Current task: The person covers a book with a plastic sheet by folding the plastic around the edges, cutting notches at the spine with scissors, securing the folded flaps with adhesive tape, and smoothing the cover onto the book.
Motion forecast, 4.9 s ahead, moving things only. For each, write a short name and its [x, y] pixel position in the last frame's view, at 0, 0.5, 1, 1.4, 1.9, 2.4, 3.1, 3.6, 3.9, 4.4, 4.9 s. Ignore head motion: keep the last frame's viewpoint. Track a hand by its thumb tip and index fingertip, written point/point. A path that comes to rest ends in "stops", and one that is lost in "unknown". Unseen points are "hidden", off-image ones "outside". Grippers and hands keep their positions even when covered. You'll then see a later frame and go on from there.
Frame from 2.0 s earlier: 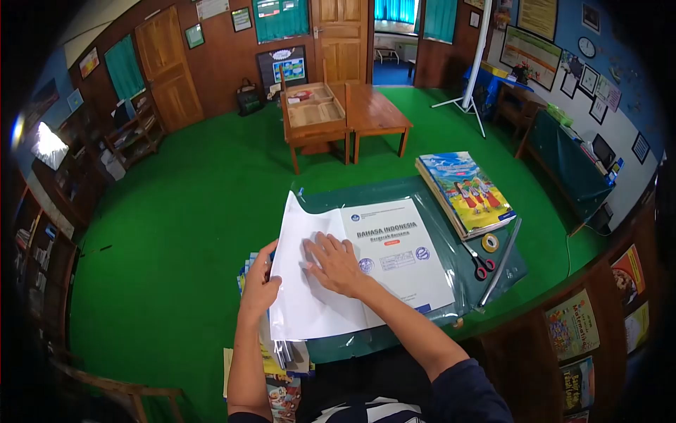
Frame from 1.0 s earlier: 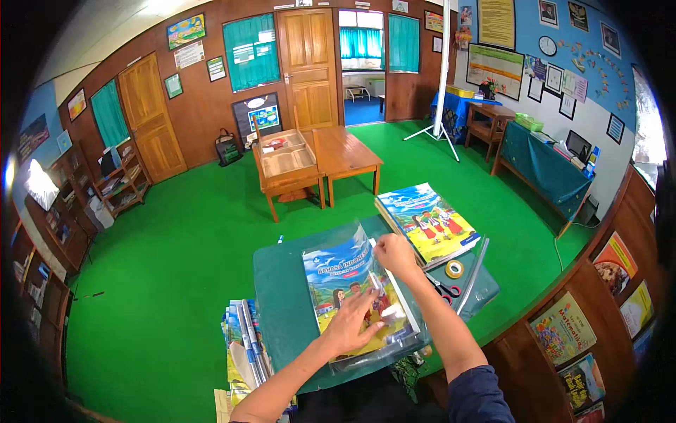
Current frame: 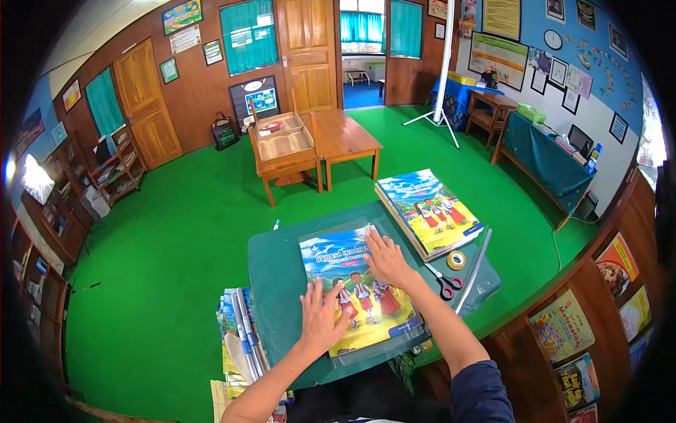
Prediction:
left hand: [351, 311]/[339, 287] [343, 305]/[340, 288] [332, 291]/[325, 278] [326, 280]/[319, 268] [347, 303]/[337, 275] [349, 304]/[339, 276] [330, 323]/[323, 299] [316, 327]/[309, 306] [325, 325]/[319, 302] [325, 311]/[323, 300] [329, 311]/[329, 285]
right hand: [365, 257]/[369, 235] [377, 256]/[378, 235] [380, 252]/[382, 232] [376, 256]/[377, 239] [376, 261]/[377, 242] [377, 274]/[381, 253] [398, 293]/[399, 285] [400, 294]/[402, 292] [402, 289]/[405, 286] [398, 288]/[399, 285] [404, 284]/[402, 276]

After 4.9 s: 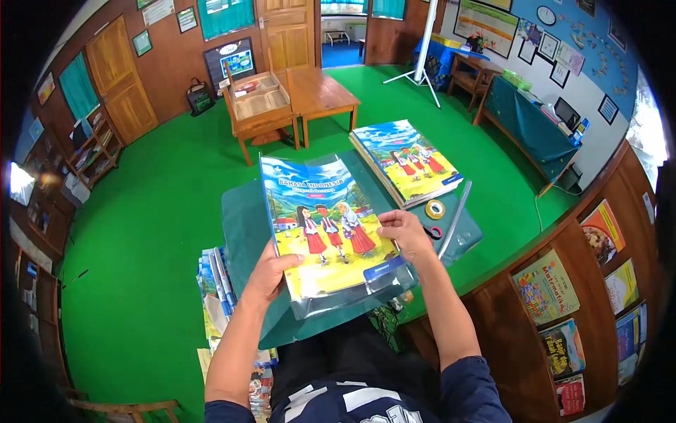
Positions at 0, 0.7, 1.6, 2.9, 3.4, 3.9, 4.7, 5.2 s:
Bahasa Indonesia textbook: [326, 226] [346, 222] [353, 219] [315, 237] [312, 233] stops
clear plastic sheet: [330, 232] [348, 226] [353, 219] [317, 243] [315, 239] stops
left hand: [301, 259]/[300, 231] [320, 251]/[304, 223] [328, 256]/[320, 228] [288, 300]/[292, 286] [282, 273]/[283, 250] [294, 286]/[296, 268] [299, 299]/[298, 288] [291, 300]/[290, 292]
right hand: [380, 230]/[378, 222] [400, 221]/[399, 215] [397, 215]/[384, 216] [322, 295]/[312, 276] [326, 297]/[314, 279] [333, 302]/[320, 287] [322, 298]/[313, 288] [316, 289]/[311, 284]

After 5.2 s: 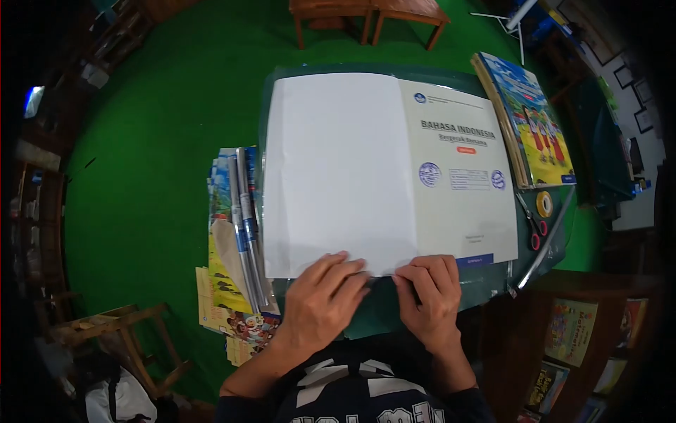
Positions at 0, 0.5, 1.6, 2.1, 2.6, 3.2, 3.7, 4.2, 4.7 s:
left hand: [358, 284]/[364, 275] [350, 277]/[358, 262] [262, 271]/[268, 265] [271, 268]/[277, 263] [269, 269]/[259, 238] [284, 286]/[282, 251] [281, 278]/[284, 260] [285, 272]/[280, 261] [279, 262]/[278, 257]
right hand: [400, 276]/[400, 272] [398, 275]/[400, 267] [370, 288]/[367, 286] unknown

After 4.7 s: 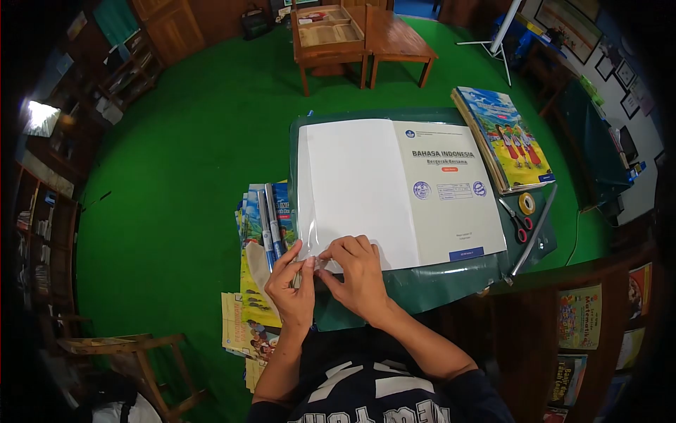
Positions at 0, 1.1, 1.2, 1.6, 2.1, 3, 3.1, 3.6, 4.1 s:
left hand: [310, 263]/[310, 260] [320, 268]/[312, 251] [321, 271]/[312, 249] [321, 270]/[305, 242] [322, 267]/[305, 239] [313, 260]/[301, 238] [307, 260]/[296, 239] [285, 261]/[287, 247] [275, 265]/[284, 253]
right hand: [326, 270]/[326, 260] [328, 259]/[332, 256] [328, 259]/[332, 256] [328, 256]/[332, 252] [327, 256]/[332, 253] [323, 254]/[325, 246] [314, 255]/[316, 244] [322, 171]/[321, 160] [314, 142]/[315, 138]

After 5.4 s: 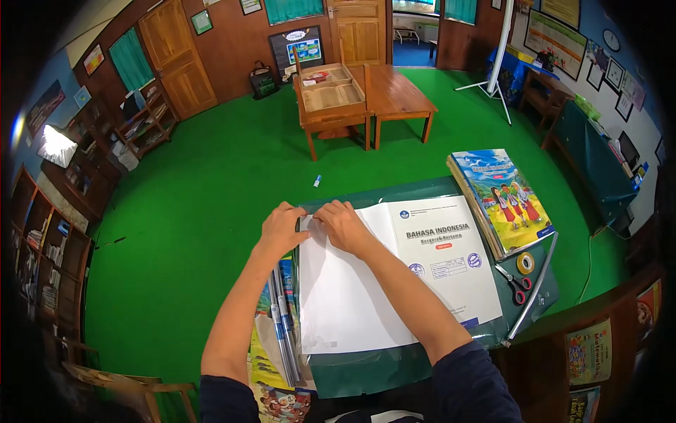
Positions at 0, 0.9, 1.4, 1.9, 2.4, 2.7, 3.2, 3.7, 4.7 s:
right hand: [326, 223]/[318, 220] [325, 225]/[322, 222] [321, 225]/[319, 225] [324, 232]/[321, 235] stops

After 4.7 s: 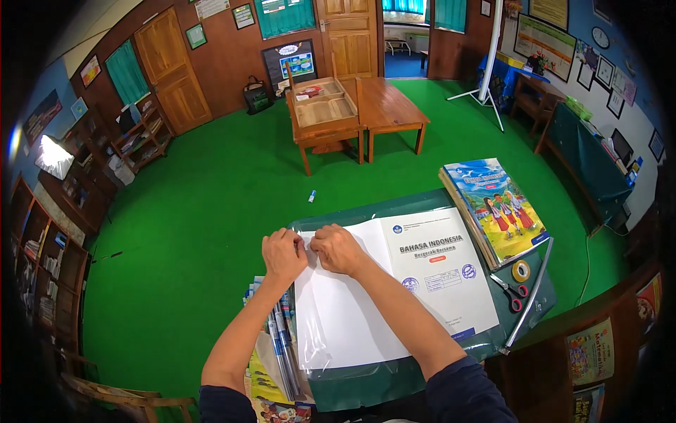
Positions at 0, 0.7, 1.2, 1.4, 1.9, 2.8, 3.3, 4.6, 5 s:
left hand: [297, 243]/[296, 244] [293, 242]/[292, 242] [257, 257]/[270, 260] [257, 279]/[268, 281] [303, 354]/[298, 335] [277, 354]/[281, 342] [341, 366]/[340, 346] [381, 366]/[393, 352] [381, 357]/[387, 351]
right hand: [319, 248]/[318, 251] [319, 248]/[317, 251] [311, 252]/[306, 249] [305, 288]/[303, 283] [334, 340]/[319, 347] [349, 349]/[327, 330] [432, 344]/[424, 323] [417, 368]/[415, 350] [406, 360]/[404, 351]

